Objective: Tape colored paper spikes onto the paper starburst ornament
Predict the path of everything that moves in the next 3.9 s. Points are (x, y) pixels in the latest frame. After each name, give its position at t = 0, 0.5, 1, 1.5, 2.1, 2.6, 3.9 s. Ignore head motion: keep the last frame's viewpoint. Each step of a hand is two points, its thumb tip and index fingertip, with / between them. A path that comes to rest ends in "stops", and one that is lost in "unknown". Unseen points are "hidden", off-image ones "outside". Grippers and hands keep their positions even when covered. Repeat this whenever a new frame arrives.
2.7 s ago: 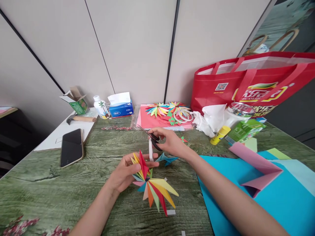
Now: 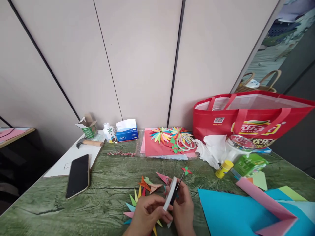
black-handled scissors: (177, 189) (181, 183) (170, 190) (175, 206) (175, 204) outside outside
white tape roll: (170, 194) (148, 171) (144, 186) (171, 229) (167, 224) (151, 199) (152, 194)
left hand: (169, 210)/(172, 210) (144, 184)/(151, 182) (144, 206)/(149, 199) outside outside (154, 229)/(155, 203) outside/(148, 211)
right hand: (169, 190)/(174, 181) (172, 183)/(177, 177) (161, 190)/(166, 181) (165, 206)/(167, 196) (171, 209)/(169, 202) outside outside

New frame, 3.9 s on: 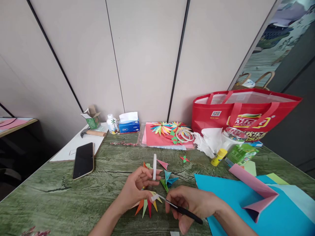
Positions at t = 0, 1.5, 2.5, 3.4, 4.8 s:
black-handled scissors: (179, 209) (178, 170) (177, 198) (171, 193) (182, 170)
white tape roll: (155, 167) (164, 167) (165, 168) (168, 169) (165, 165)
short white tape strip: (154, 197) (160, 198) hidden hidden (142, 155)
short white tape strip: hidden hidden hidden (144, 198) (133, 166)
left hand: (156, 199)/(151, 181) (161, 198)/(161, 182) (148, 185)/(156, 179) (151, 185)/(157, 188) (132, 161)/(140, 156)
right hand: outside/(169, 217) (165, 169)/(173, 169) (182, 212)/(169, 207) (171, 206)/(162, 200) (171, 167)/(173, 164)

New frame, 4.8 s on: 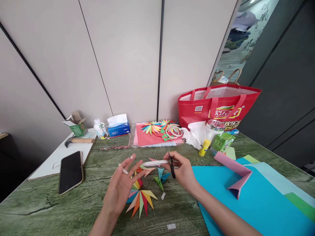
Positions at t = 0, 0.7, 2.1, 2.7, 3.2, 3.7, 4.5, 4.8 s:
black-handled scissors: (172, 165) (166, 172) (175, 187) (176, 191) (182, 202) (178, 196) (182, 195) (183, 199)
white tape roll: (156, 163) (153, 168) (166, 203) (161, 212) (160, 212) (158, 204) (153, 205) (154, 207)
short white tape strip: (132, 157) (134, 156) (144, 160) (146, 161) (145, 160) (143, 159) (138, 157) (138, 159)
short white tape strip: (123, 169) hidden (120, 173) (119, 173) (125, 178) (127, 188) (121, 193) (122, 201)
short white tape strip: hidden hidden hidden (157, 185) (159, 176) (159, 173) (154, 172) (155, 173)
left hand: (122, 164)/(130, 159) (134, 175)/(130, 155) (118, 169)/(138, 154) (117, 170)/(141, 155) (121, 173)/(141, 155) (120, 183)/(141, 157) (112, 190)/(134, 154) (111, 201)/(134, 155)
right hand: (161, 165)/(164, 161) (156, 173)/(157, 167) (185, 199)/(182, 194) (183, 209)/(185, 199) (183, 225)/(179, 204) (178, 211)/(172, 192) (185, 214)/(175, 190) (190, 220)/(177, 195)

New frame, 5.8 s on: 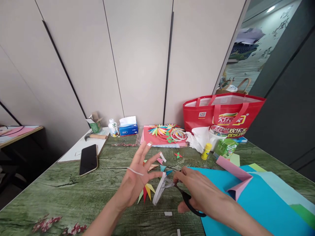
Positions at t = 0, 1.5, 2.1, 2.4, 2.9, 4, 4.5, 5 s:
black-handled scissors: (182, 191) (182, 191) (178, 180) (177, 178) (193, 157) hidden (188, 156) (188, 156)
white tape roll: (159, 189) (167, 198) (164, 176) (163, 177) (155, 169) hidden (191, 160) (191, 160)
short white tape strip: (149, 144) (145, 143) (146, 154) (151, 153) (140, 146) (145, 150) (141, 149) (134, 145)
short white tape strip: (135, 172) (121, 160) (160, 185) (161, 181) hidden (128, 151) (126, 152) (122, 149)
short white tape strip: (162, 157) (158, 152) hidden hidden hidden (152, 158) (147, 155) (148, 149)
short white tape strip: hidden (161, 170) hidden hidden hidden (149, 168) (146, 166) (141, 158)
left hand: (130, 169)/(146, 142) (118, 156)/(141, 139) (159, 185)/(157, 164) (162, 181)/(163, 183) (149, 167)/(152, 170) (126, 149)/(141, 146) (123, 149)/(137, 145) (119, 146)/(130, 141)
right hand: (183, 209)/(175, 185) (190, 207)/(189, 199) (172, 189)/(177, 184) (171, 194)/(176, 183) (197, 161)/(196, 158) (172, 154)/(173, 157) (149, 156)/(151, 163) (149, 157)/(151, 154)

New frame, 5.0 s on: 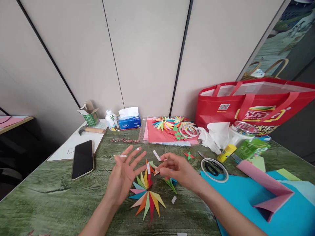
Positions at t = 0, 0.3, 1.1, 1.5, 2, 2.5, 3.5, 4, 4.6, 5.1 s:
multicolored paper starburst: (148, 191) (148, 191) (148, 191) (148, 191) (147, 191) (146, 198) (152, 198) (153, 195) (155, 187) (152, 183)
short white tape strip: (138, 149) (142, 152) (140, 153) (132, 151) (129, 161) (130, 163) (132, 157) stops
short white tape strip: (121, 156) (124, 160) (150, 189) (144, 171) hidden hidden hidden hidden hidden hidden
short white tape strip: (157, 155) (155, 155) (154, 150) (158, 146) (149, 155) (152, 155) (158, 155) (161, 153) (165, 149) (165, 147)
short white tape strip: (148, 168) (153, 171) (151, 165) (156, 154) (151, 163) (151, 167) (155, 166) (157, 165) (160, 160) (159, 158)
left hand: (117, 153)/(132, 143) (119, 157)/(136, 147) (150, 181)/(139, 156) (142, 169)/(134, 153) (130, 161)/(128, 157) (130, 163)/(129, 159) (133, 162)/(136, 162) (134, 162)/(137, 169) (145, 170)/(138, 152) (151, 172)/(136, 155)
right hand: (159, 169)/(161, 162) (153, 175)/(159, 163) (153, 180)/(156, 159) (160, 168)/(159, 152) (151, 183)/(149, 159) (147, 188)/(151, 162) (151, 188)/(158, 161) (152, 186)/(160, 160) (154, 178)/(164, 155) (156, 172)/(164, 152)

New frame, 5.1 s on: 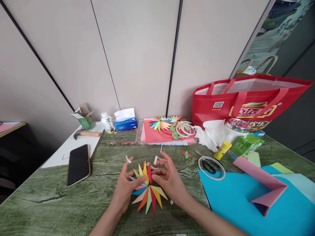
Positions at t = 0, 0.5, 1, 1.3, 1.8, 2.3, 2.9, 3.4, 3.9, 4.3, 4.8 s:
multicolored paper starburst: (149, 186) (150, 188) (150, 188) (150, 190) (151, 196) (151, 190) (152, 193) (149, 190) (146, 184) (145, 182) (147, 190)
short white tape strip: (128, 159) (132, 160) (133, 161) (134, 162) (134, 164) (132, 163) (134, 163) (129, 161) (126, 162) (124, 161) (130, 162)
short white tape strip: (161, 148) (159, 148) (158, 148) (156, 148) (158, 149) (160, 145) (161, 145) (158, 148) (158, 149) (151, 158) hidden
short white tape strip: (156, 160) (154, 162) (153, 161) (152, 164) (154, 165) (157, 160) (155, 165) (152, 165) (155, 165) (158, 179) (153, 180)
left hand: (147, 175)/(133, 157) (149, 178)/(136, 160) (150, 178)/(138, 161) (151, 179)/(139, 163) (154, 185)/(141, 167) (150, 179)/(138, 164) (151, 181)/(139, 164) (149, 178)/(136, 162) (144, 173)/(132, 161) (143, 172)/(131, 161) (147, 177)/(137, 162)
right hand: (153, 175)/(160, 154) (153, 179)/(159, 154) (153, 181)/(157, 152) (153, 184)/(156, 154) (152, 182)/(157, 155) (157, 167)/(160, 152) (153, 176)/(161, 151) (150, 183)/(158, 153) (156, 167)/(158, 154) (155, 165)/(153, 167) (157, 179)/(160, 183)

